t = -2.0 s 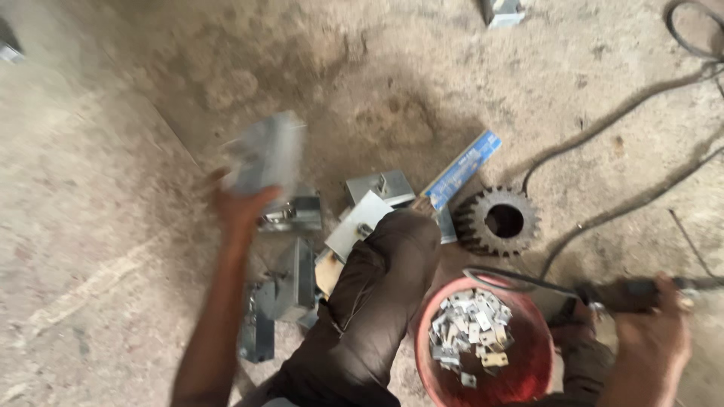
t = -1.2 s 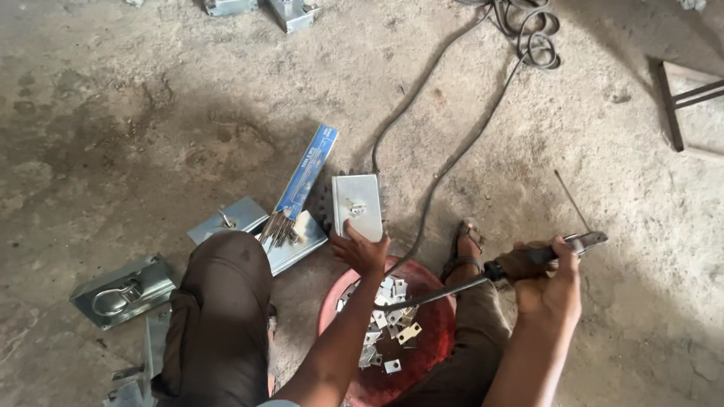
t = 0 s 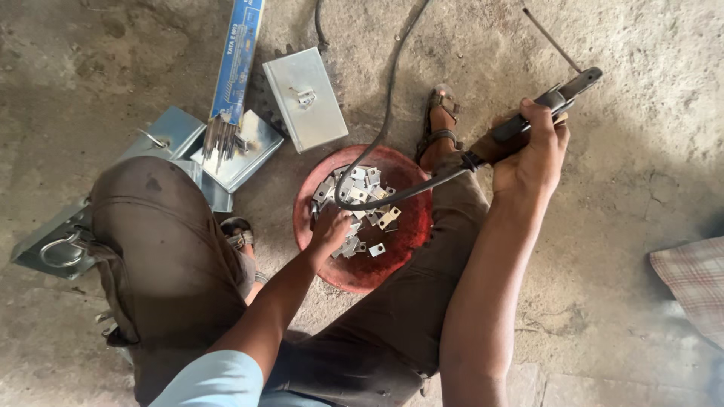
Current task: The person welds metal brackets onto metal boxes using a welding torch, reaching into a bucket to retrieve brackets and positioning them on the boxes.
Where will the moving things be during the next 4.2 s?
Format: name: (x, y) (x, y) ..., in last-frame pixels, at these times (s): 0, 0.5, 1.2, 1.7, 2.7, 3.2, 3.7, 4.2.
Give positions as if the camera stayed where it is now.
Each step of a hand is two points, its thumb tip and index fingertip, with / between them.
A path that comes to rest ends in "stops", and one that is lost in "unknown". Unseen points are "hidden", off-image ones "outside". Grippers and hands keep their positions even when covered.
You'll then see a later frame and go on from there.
black welding electrode holder: (532, 118) (514, 115) (433, 110) (351, 130) (337, 121) stops
small metal bracket with hole: hidden hidden (283, 94) (297, 77) (305, 84) stops
left hand: (350, 219)/(345, 224) (356, 210)/(353, 204) (276, 103)/(273, 104) (288, 85)/(282, 80) (301, 95)/(296, 97) stops
right hand: (532, 104)/(535, 107) (510, 97)/(521, 102) (423, 112)/(448, 106) (329, 132)/(370, 118) (312, 134)/(360, 110) (313, 134)/(360, 111) (311, 134)/(360, 110) (307, 133)/(356, 110)

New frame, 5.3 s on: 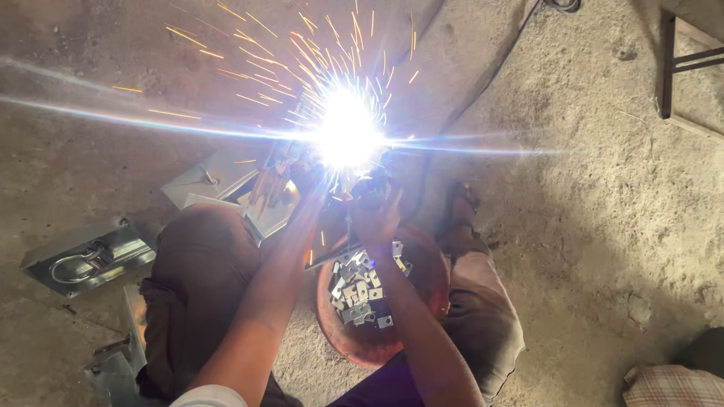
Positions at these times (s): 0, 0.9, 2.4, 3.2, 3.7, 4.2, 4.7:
galvanized metal box with latch: (362, 174) (362, 174) (362, 174) (312, 196) (307, 178) (302, 175) (297, 173)
black welding electrode holder: (369, 187) (371, 186) (424, 199) (382, 217) (362, 216) (358, 218) (355, 219)
small metal bracket with hole: hidden hidden (324, 142) (341, 183) (340, 165) hidden hidden
left hand: (333, 157)/(330, 158) (330, 155)/(329, 153) (311, 191)/(309, 199) (300, 156)/(295, 153) (274, 130)/(280, 142) (275, 123)/(270, 134) (274, 115)/(266, 114)
right hand: (348, 198)/(383, 181) (350, 202)/(387, 189) (405, 202)/(451, 198) (360, 230)/(401, 196) (339, 235)/(377, 195) (337, 233)/(371, 193) (332, 232)/(364, 193)

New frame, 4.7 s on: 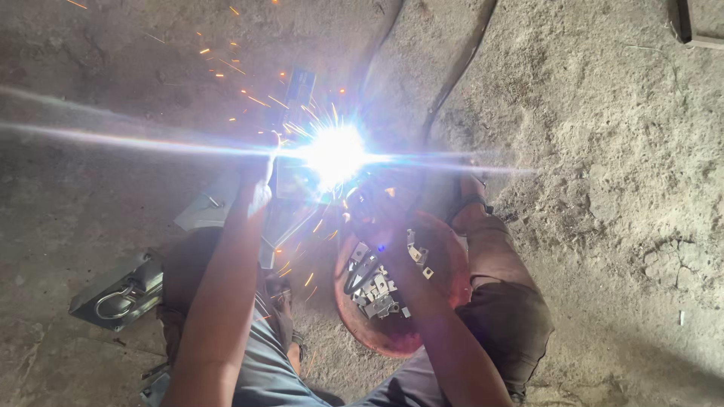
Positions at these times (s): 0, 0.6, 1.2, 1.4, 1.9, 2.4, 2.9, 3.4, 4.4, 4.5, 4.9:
galvanized metal box with latch: (305, 176) (303, 182) (297, 177) (304, 174) (301, 176) (303, 179) (306, 183) (368, 179) (397, 165) (393, 159) (385, 153)
black welding electrode holder: (364, 206) (360, 207) (358, 201) (360, 197) (357, 201) (360, 201) (439, 169) (595, 200) (586, 187) (585, 187) (580, 187)
small metal bracket with hole: hidden hidden hidden hidden hidden hidden (349, 172) (403, 193) (409, 187) (402, 179) (388, 172)
left hand: (275, 130)/(269, 130) (272, 137)/(270, 139) (266, 136)/(267, 139) (266, 136)/(268, 139) (272, 138)/(273, 144) (270, 142)/(263, 141) (282, 153)/(275, 154) (359, 147)/(355, 151) (378, 145)/(344, 135) (372, 139)/(340, 132) (324, 126)/(302, 123)
right hand: (347, 222)/(366, 179) (348, 212)/(352, 193) (340, 210)/(352, 180) (341, 217)/(371, 174) (343, 212)/(348, 195) (344, 215)/(349, 193) (419, 175)/(459, 154) (594, 188)/(634, 197) (587, 179)/(614, 182) (590, 176)/(613, 181) (583, 178)/(608, 177)

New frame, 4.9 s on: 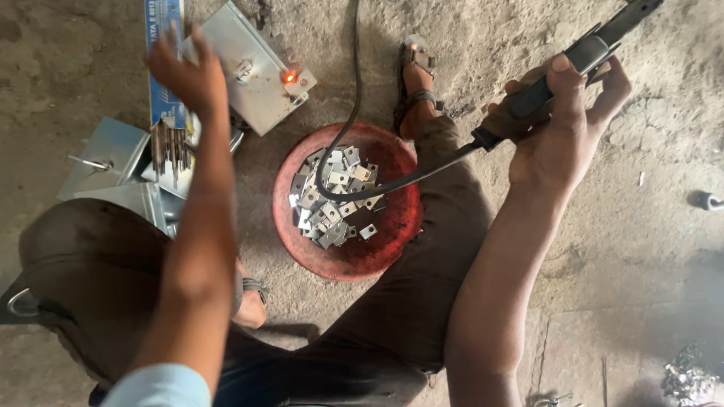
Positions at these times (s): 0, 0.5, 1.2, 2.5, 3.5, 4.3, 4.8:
black welding electrode holder: (560, 77) (539, 92) (512, 104) (518, 99) (512, 96) (512, 97) (500, 85)
left hand: (198, 23)/(164, 23) (341, 246)/(344, 223) (329, 219)/(335, 215) (352, 236)/(340, 213) (335, 233)/(349, 212) (347, 226)/(347, 221) (352, 220)/(348, 217)
right hand: (565, 66)/(603, 53) (547, 74)/(585, 62) (534, 76)/(568, 63) (531, 75)/(572, 62) (527, 77)/(568, 57) (517, 74)/(559, 53) (502, 68)/(548, 43)

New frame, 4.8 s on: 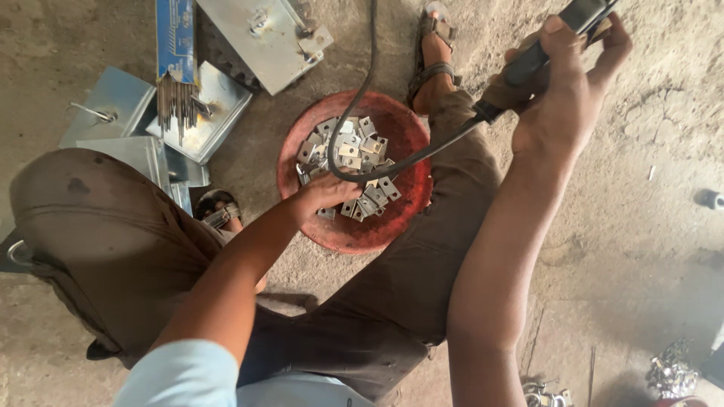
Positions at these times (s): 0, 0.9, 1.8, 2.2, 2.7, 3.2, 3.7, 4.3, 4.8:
black welding electrode holder: (545, 51) (285, 52) (254, 37) (247, 33) (244, 28) (233, 31) (223, 28) (225, 30) (225, 38)
left hand: (352, 189)/(348, 186) (202, 9)/(205, 3) (209, 16)/(209, 11) (207, 8)/outside (208, 1)/outside outside/(198, 2) outside outside outside
right hand: (554, 30)/(603, 10) (258, 77)/(323, 29) (219, 60)/(284, 23) (214, 57)/(276, 14) (211, 58)/(269, 13) (196, 59)/(251, 13) (191, 61)/(243, 11) (196, 61)/(240, 4) (204, 64)/(247, 10)

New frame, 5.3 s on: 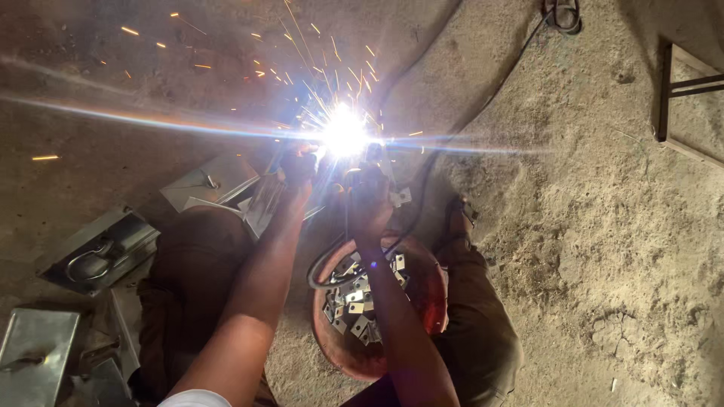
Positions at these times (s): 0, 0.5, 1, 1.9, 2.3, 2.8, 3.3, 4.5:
galvanized metal box with latch: (363, 165) (363, 165) (363, 165) (363, 165) (365, 192) (445, 243) (350, 210) hidden
black welding electrode holder: (362, 175) (363, 178) (362, 174) (419, 211) (437, 220) (432, 215) (377, 222) hidden
small metal bracket with hole: (400, 197) (400, 197) (400, 197) (400, 197) (398, 218) (374, 225) (333, 236) hidden
small metal bracket with hole: hidden hidden hidden (327, 149) (321, 153) (333, 157) (348, 161) hidden
left hand: (318, 148)/(315, 148) (319, 149)/(316, 149) (319, 146)/(316, 147) (318, 150)/(316, 152) (337, 203)/(335, 207) (349, 188)/(344, 166) (296, 140)/(280, 141) (300, 134)/(278, 137)
right hand: (340, 189)/(379, 173) (343, 186)/(382, 170) (340, 181)/(379, 166) (398, 226)/(444, 199) (416, 231)/(458, 214) (411, 224)/(456, 213) (355, 237)/(394, 208) (347, 224)/(374, 198)

